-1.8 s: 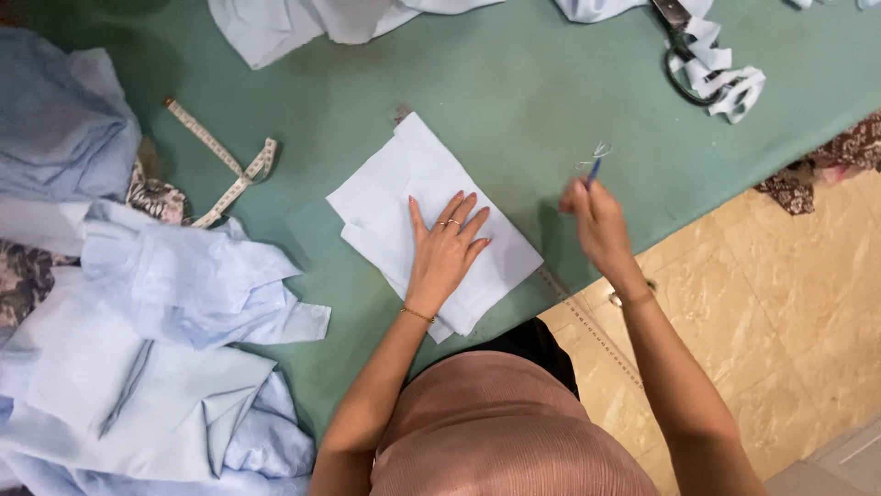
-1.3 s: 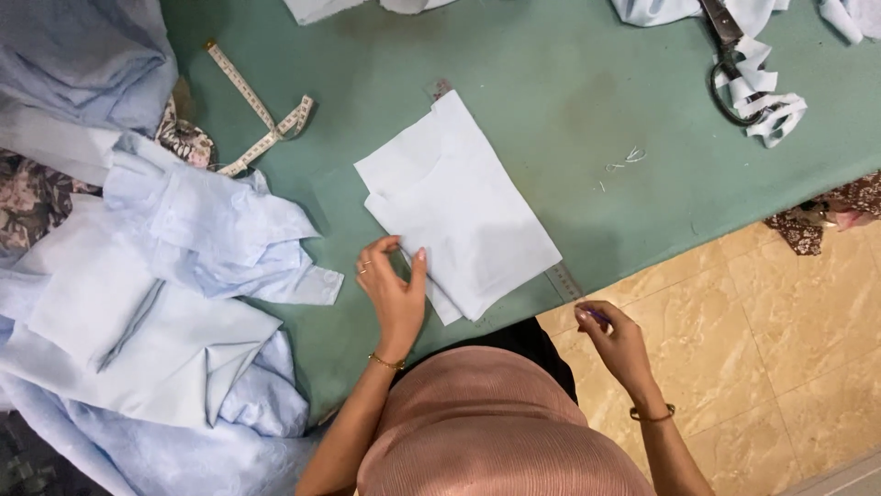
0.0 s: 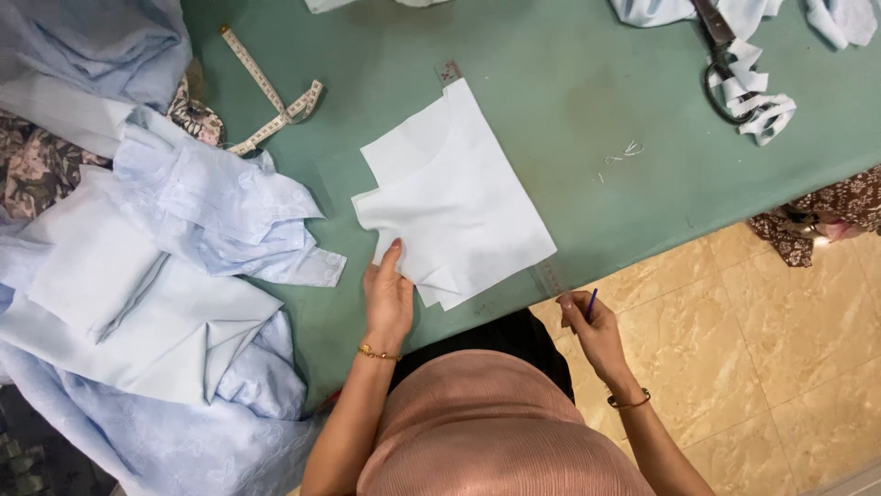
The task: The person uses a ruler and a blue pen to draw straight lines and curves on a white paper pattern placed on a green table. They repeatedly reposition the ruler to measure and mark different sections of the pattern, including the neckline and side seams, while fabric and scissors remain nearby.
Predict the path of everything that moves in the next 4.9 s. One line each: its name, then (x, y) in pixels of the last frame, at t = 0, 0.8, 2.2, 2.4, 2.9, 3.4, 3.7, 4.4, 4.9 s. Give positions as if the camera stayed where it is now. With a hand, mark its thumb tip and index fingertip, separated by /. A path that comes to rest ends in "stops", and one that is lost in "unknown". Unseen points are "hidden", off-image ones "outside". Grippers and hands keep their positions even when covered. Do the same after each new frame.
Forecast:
pale blue-white fabric pattern piece: (454, 204) (607, 116) (592, 108) (596, 111) (616, 108) stops
clear plastic ruler: (549, 276) (688, 220) (748, 71) (758, 69) (773, 57) (781, 37) (797, 71) stops
blue pen: (589, 307) (729, 259) (787, 246) (793, 244) (819, 174) (800, 48) (716, 98) (817, 130) (731, 194)
left hand: (391, 249)/(394, 251) (476, 109)/(476, 107) (674, 170)/(652, 108) (708, 189)/(699, 124) (692, 239)/(707, 180) (677, 257)/(681, 214) (681, 252)/(681, 217) (647, 213)/(641, 158) (538, 224)/(540, 210)
right hand: (566, 301)/(558, 304) (704, 248)/(691, 248) (764, 230)/(751, 233) (768, 229)/(754, 231) (806, 162)/(804, 163) (786, 55)/(819, 22) (709, 101)/(714, 74) (800, 132)/(839, 106) (715, 199)/(724, 190)

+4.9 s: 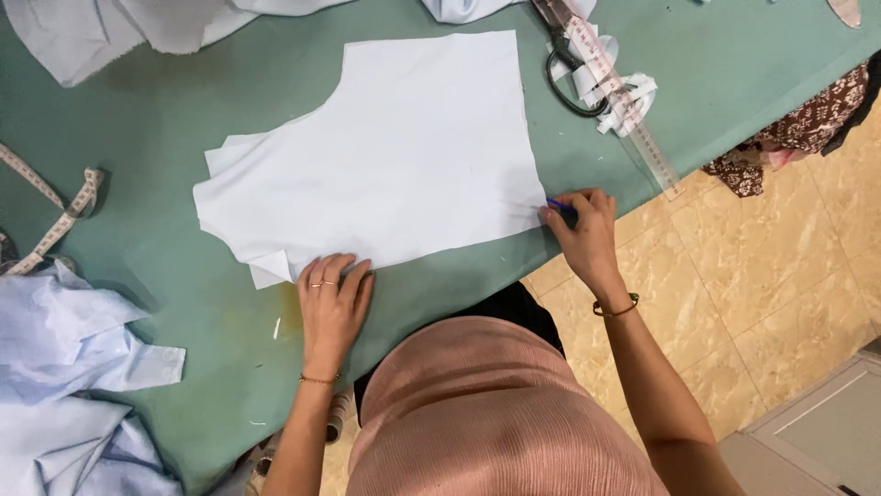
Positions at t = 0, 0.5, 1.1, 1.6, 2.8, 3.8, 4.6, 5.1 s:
blue pen: (560, 207) (557, 209) (545, 124) (549, 112) (585, 217) (569, 214) (476, 251) (513, 243)
left hand: (369, 277)/(365, 264) (369, 278)/(364, 262) (407, 281)/(402, 265) (403, 283)/(398, 268) (446, 242)/(454, 232) (438, 250)/(457, 233) (361, 265)/(370, 249) (396, 266)/(387, 251)
right hand: (547, 214)/(554, 202) (539, 223)/(561, 223) (510, 145)/(548, 123) (517, 134)/(546, 122) (568, 219)/(571, 209) (553, 219)/(559, 206) (486, 245)/(468, 216) (506, 242)/(498, 221)

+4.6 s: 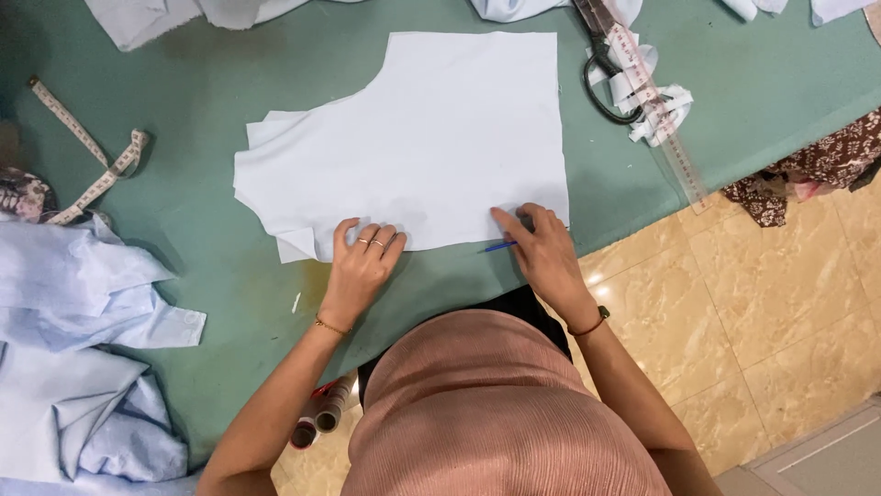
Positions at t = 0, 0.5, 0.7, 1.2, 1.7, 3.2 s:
blue pen: (502, 245) (540, 240) (622, 184) (670, 154) (683, 143) (672, 163)
left hand: (387, 250)/(397, 235) (422, 253)/(414, 238) (482, 242)/(469, 192) (563, 230)/(568, 172) (519, 160)/(505, 129) (494, 61)/(497, 35)
right hand: (512, 240)/(497, 209) (533, 239)/(527, 217) (610, 192)/(620, 165) (654, 162)/(687, 132) (658, 151)/(686, 131) (656, 160)/(683, 147)

